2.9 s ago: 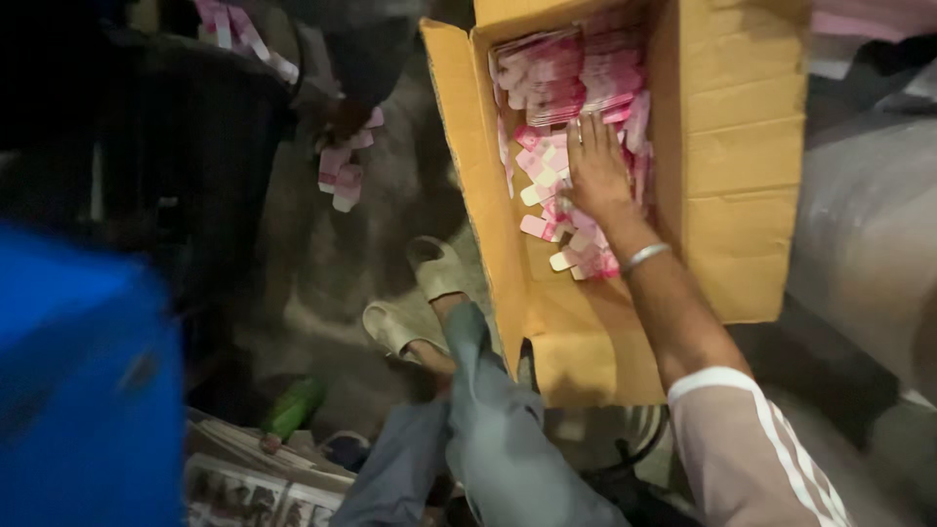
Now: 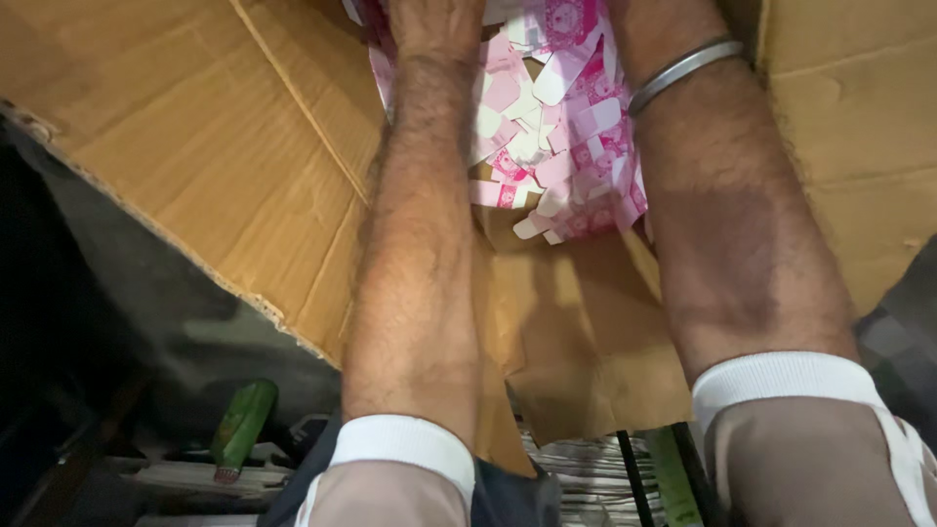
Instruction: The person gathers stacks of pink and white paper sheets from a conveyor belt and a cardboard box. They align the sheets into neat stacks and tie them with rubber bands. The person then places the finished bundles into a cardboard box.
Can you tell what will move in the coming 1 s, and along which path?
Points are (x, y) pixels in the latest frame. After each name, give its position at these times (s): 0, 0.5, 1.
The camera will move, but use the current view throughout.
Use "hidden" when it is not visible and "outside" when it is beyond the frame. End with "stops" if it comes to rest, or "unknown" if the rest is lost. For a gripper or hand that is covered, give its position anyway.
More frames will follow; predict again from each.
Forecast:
stack of pink and white paper sheets: hidden (558, 5) outside

